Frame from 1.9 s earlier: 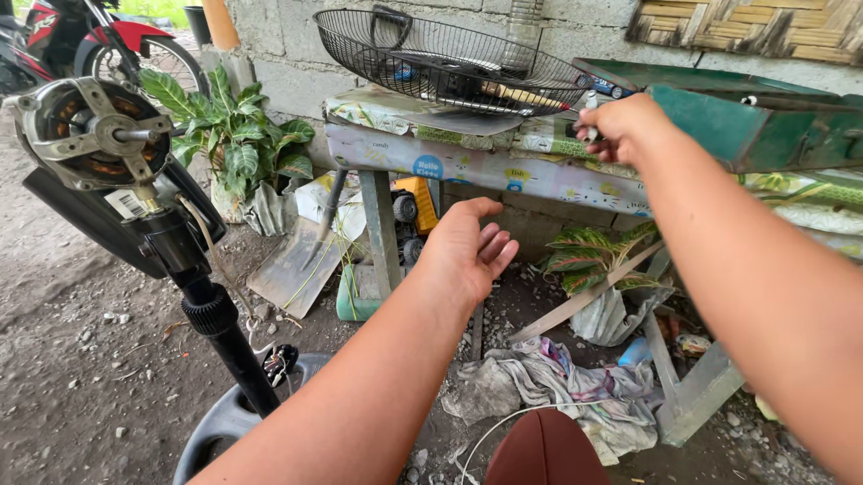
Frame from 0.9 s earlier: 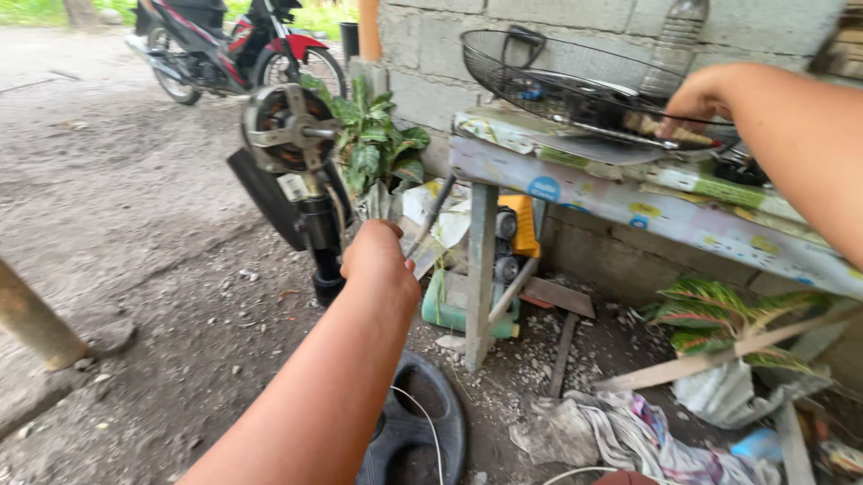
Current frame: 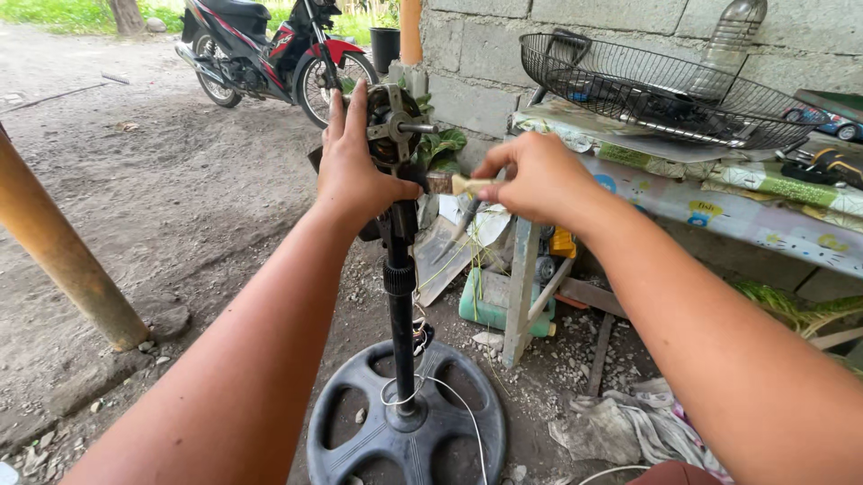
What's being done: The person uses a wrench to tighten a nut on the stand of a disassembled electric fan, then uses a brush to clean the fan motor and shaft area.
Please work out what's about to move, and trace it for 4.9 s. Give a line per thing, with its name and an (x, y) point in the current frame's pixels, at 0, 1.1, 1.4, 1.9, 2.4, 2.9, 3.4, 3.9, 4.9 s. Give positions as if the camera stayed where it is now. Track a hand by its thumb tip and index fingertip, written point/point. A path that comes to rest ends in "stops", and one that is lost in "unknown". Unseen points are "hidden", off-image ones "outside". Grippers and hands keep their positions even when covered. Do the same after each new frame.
paintbrush with red-tipped wooden handle: (472, 185) (461, 207) (463, 205) (472, 208) (497, 198) (473, 168) (481, 176) (428, 186) (393, 180)
left hand: (416, 197)/(355, 76) (395, 194)/(364, 86) (396, 194)/(365, 87) (385, 198)/(368, 90) (426, 216)/(343, 159) (430, 236)/(390, 202) stops
right hand: (478, 197)/(476, 178) (467, 215)/(472, 198) (466, 217)/(472, 199) (489, 216)/(477, 195) (517, 196)/(515, 188) (506, 126)/(485, 147) (500, 143)/(492, 157) (442, 168)/(438, 177) (391, 159)/(396, 169)

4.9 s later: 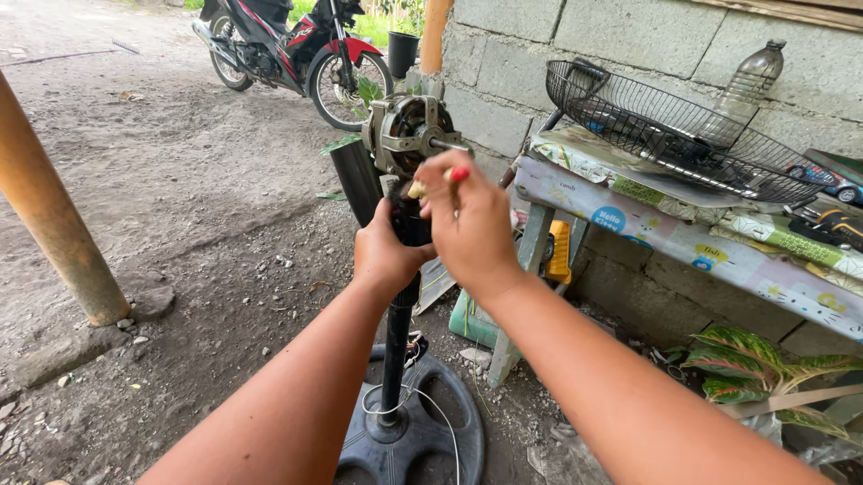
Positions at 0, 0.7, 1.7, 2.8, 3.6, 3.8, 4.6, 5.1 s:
paintbrush with red-tipped wooden handle: (426, 186) (439, 196) (397, 277) (334, 235) (395, 309) (424, 324) (451, 340) (427, 349)
left hand: (441, 249)/(402, 208) (443, 259)/(402, 219) (406, 290)/(364, 244) (350, 242)/(344, 211) (407, 304)/(414, 302) (434, 314)/(437, 311) (389, 309)/(385, 264) (388, 310)/(386, 268)
right hand: (426, 164)/(426, 174) (442, 173)/(441, 189) (382, 278)/(397, 266) (377, 342)/(379, 301) (412, 354)/(427, 330) (429, 352)/(417, 340) (450, 346)/(451, 333) (428, 358)/(430, 345)

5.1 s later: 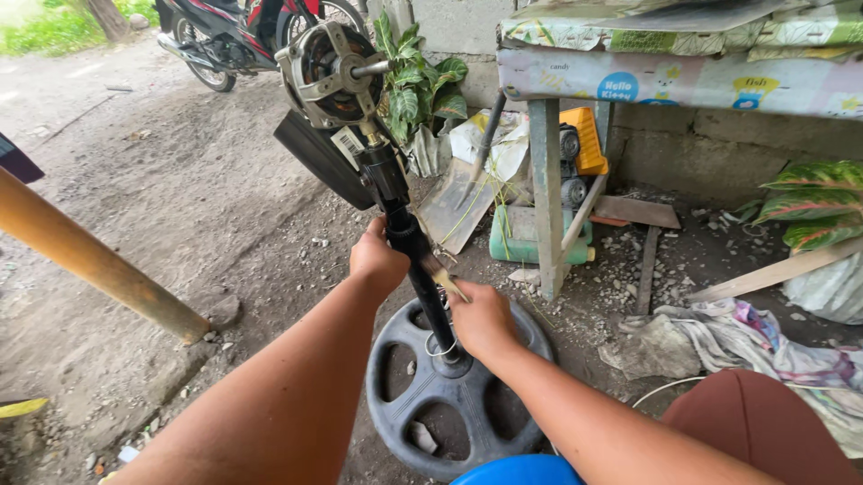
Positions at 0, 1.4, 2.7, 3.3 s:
paintbrush with red-tipped wooden handle: (449, 284) (458, 278) (440, 305) (460, 303)
right hand: (452, 292)/(451, 279) (461, 284)/(459, 274) (441, 313)/(438, 304) (462, 309)/(458, 299)

